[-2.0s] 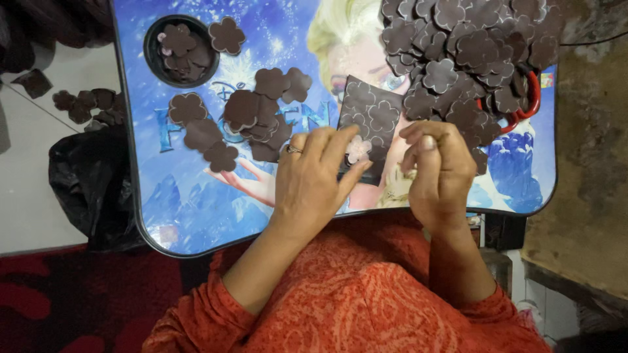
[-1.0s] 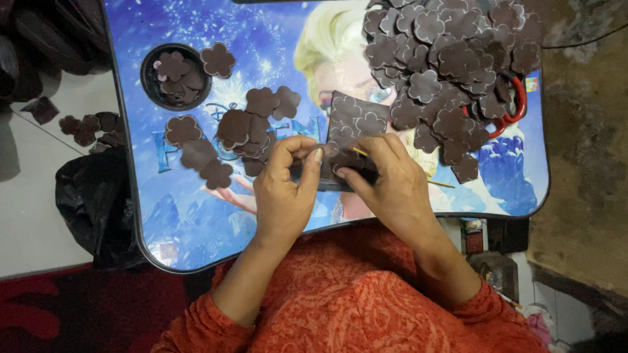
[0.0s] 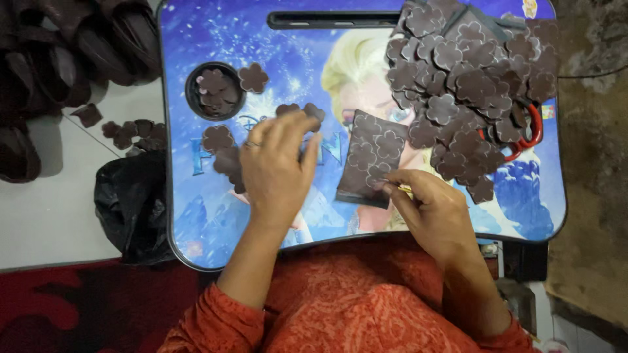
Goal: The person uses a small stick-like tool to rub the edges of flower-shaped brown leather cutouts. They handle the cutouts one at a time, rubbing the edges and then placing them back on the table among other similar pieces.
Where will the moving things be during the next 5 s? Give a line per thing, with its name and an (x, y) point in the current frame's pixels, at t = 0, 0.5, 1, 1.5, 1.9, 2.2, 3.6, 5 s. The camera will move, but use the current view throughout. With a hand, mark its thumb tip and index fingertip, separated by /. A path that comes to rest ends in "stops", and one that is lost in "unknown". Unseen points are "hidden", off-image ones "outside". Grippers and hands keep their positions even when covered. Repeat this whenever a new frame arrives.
small pink flower template: (381, 183) (396, 171) (404, 172) (391, 170) (369, 177) stops
thin yellow stick tool: (404, 189) (419, 181) (421, 170) (409, 165) (401, 170) (392, 175) (408, 178) (393, 190)
brown leather flower cutout: (289, 113) (293, 134) (354, 171) (364, 179) stops
left hand: (320, 140)/(312, 123) (312, 128)/(308, 125) (357, 188)/(353, 157) (361, 198)/(354, 166) (360, 198)/(354, 170) (360, 197)/(353, 169) (360, 192)/(354, 174) (358, 192)/(352, 170)
right hand: (387, 191)/(391, 178) (406, 178)/(404, 167) (415, 173)/(420, 160) (403, 169)/(405, 159) (380, 175)/(380, 165) (375, 179)/(376, 167) (389, 179)/(392, 167) (376, 194)/(380, 170)

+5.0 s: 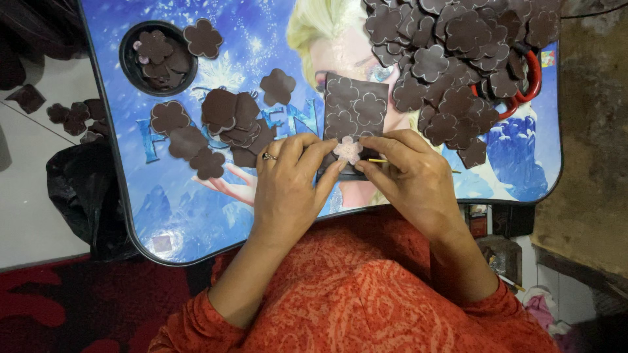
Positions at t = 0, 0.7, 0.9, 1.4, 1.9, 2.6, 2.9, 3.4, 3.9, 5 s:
thin yellow stick tool: (378, 161) (450, 147) (406, 167) (380, 159) (374, 164) (377, 158) (380, 150) (385, 145) (381, 143) (396, 141)
left hand: (341, 165)/(332, 142) (334, 186)/(348, 148) (335, 188)/(347, 148) (335, 189)/(345, 157) (338, 189)/(345, 155) (338, 188)/(344, 154) (340, 190)/(346, 151) (340, 189)/(347, 151) stops
right hand: (361, 166)/(363, 140) (419, 141)/(399, 136) (387, 150)/(376, 149) (356, 157)/(353, 155) (353, 160)/(353, 155) (355, 156)/(352, 154) (359, 145)/(356, 143) (360, 141)/(357, 142) (361, 139)/(361, 138) (373, 136)/(374, 136)

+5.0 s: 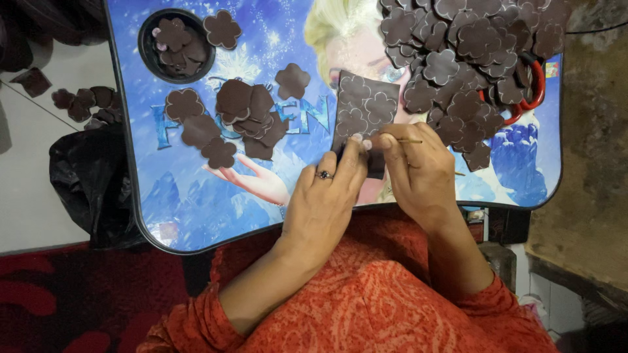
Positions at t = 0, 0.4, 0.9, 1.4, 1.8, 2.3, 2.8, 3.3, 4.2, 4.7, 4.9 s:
thin yellow stick tool: (404, 140) (403, 143) (411, 146) (406, 149) (411, 141) (406, 155) (404, 158) (394, 163) (387, 169) stops
left hand: (345, 185)/(357, 145) (344, 184)/(359, 143) (345, 183)/(361, 139) (345, 183)/(361, 139) (344, 183)/(359, 140) (345, 179)/(361, 139) (345, 171)/(364, 144) (342, 153)/(362, 142) (348, 155)/(361, 146) stops
right hand: (383, 135)/(383, 135) (383, 137)/(381, 139) (390, 141)/(393, 145) (386, 147)/(385, 148) (390, 138)/(390, 142) (387, 154)/(387, 155) (384, 158)/(383, 158) (370, 161)/(366, 161) stops

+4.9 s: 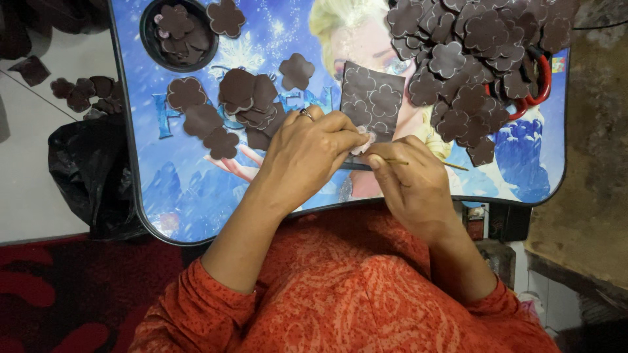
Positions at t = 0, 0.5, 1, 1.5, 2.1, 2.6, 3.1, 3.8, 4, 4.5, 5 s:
small pink flower template: (362, 140) (362, 141) (362, 141) (362, 140) (362, 141) (362, 141) (362, 141) (344, 126) (345, 124) (318, 108) (322, 110)
thin yellow stick tool: (391, 161) (400, 155) (396, 158) (395, 158) (400, 158) (395, 158) (401, 160) (401, 140) (391, 140) (380, 132) (370, 132)
brown leather flower cutout: (362, 143) (362, 144) (362, 144) (362, 143) (362, 144) (362, 144) (362, 144) (362, 135) (362, 135) (353, 132) (352, 134)
left hand: (351, 147)/(364, 138) (350, 149)/(364, 138) (349, 149)/(365, 138) (351, 149)/(365, 138) (351, 149)/(365, 138) (350, 149)/(365, 138) (349, 149)/(365, 139) (348, 143)/(350, 106) (349, 139)/(346, 98) (311, 109)/(308, 84) (318, 113)/(317, 89)
right hand: (371, 158)/(372, 155) (378, 152)/(376, 152) (377, 153)/(375, 153) (375, 155)/(374, 153) (377, 153)/(376, 153) (375, 155)/(377, 152) (384, 156)/(382, 156) (395, 147)/(395, 139) (381, 148)/(387, 137) (368, 144)/(381, 130) (352, 145)/(371, 126)

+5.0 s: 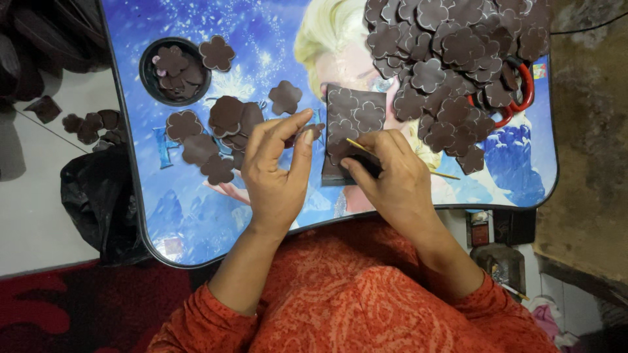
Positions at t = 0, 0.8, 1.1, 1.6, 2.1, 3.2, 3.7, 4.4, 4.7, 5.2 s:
small pink flower template: (312, 131) (347, 150) (350, 168) (375, 161) (350, 184) (355, 158) stops
thin yellow stick tool: (361, 147) (424, 148) (375, 163) (392, 158) (372, 184) (374, 141) (365, 141) (362, 146) stops
brown leather flower cutout: (343, 151) (431, 134) (429, 129) stops
brown leather flower cutout: (285, 97) (285, 97) (285, 97) (286, 94) (345, 142) (350, 159) stops
left hand: (309, 134)/(306, 113) (341, 158)/(342, 140) (345, 155)/(345, 137) (290, 113)/(286, 90) (334, 144)/(335, 127) (349, 179)/(336, 147) (347, 178)/(336, 152) (350, 178)/(336, 153) (350, 178)/(336, 155) (350, 177)/(338, 149)
right hand: (345, 161)/(362, 142) (409, 155)/(418, 140) (361, 172)/(364, 160) (379, 164)/(377, 153) (367, 191)/(367, 177) (368, 153)/(366, 139) (363, 151)/(361, 135) (359, 152)/(357, 138) stops

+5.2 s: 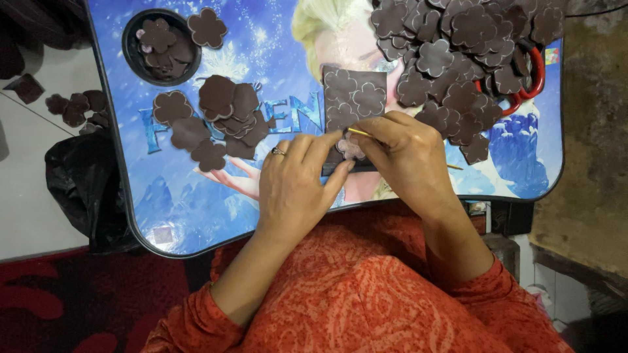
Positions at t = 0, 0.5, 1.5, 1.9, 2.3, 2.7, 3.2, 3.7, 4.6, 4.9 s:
small pink flower template: (350, 146) (358, 146) (384, 129) (397, 128) (387, 131) (375, 131) (353, 138) stops
thin yellow stick tool: (359, 132) (402, 131) (414, 130) (427, 130) (418, 128) (407, 124) (376, 123) (365, 119) (367, 119) (401, 125)
brown leather flower cutout: (348, 148) (354, 147) (360, 138) (361, 131) (345, 143) (351, 142) stops
left hand: (349, 166)/(337, 136) (349, 158)/(342, 133) (353, 149)/(349, 128) (356, 138)/(349, 117) (341, 167)/(329, 125) (351, 163)/(336, 131) (345, 161)/(336, 134) (345, 161)/(335, 134) (347, 155)/(338, 135) (347, 155)/(338, 135)
right hand: (356, 138)/(356, 122) (385, 136)/(388, 123) (396, 131)/(397, 129) (410, 132)/(412, 127) (402, 130)/(406, 129) (391, 131)/(394, 132) (367, 135)/(372, 133) (365, 134)/(374, 132) (364, 136)/(375, 131) (386, 139)/(391, 127)

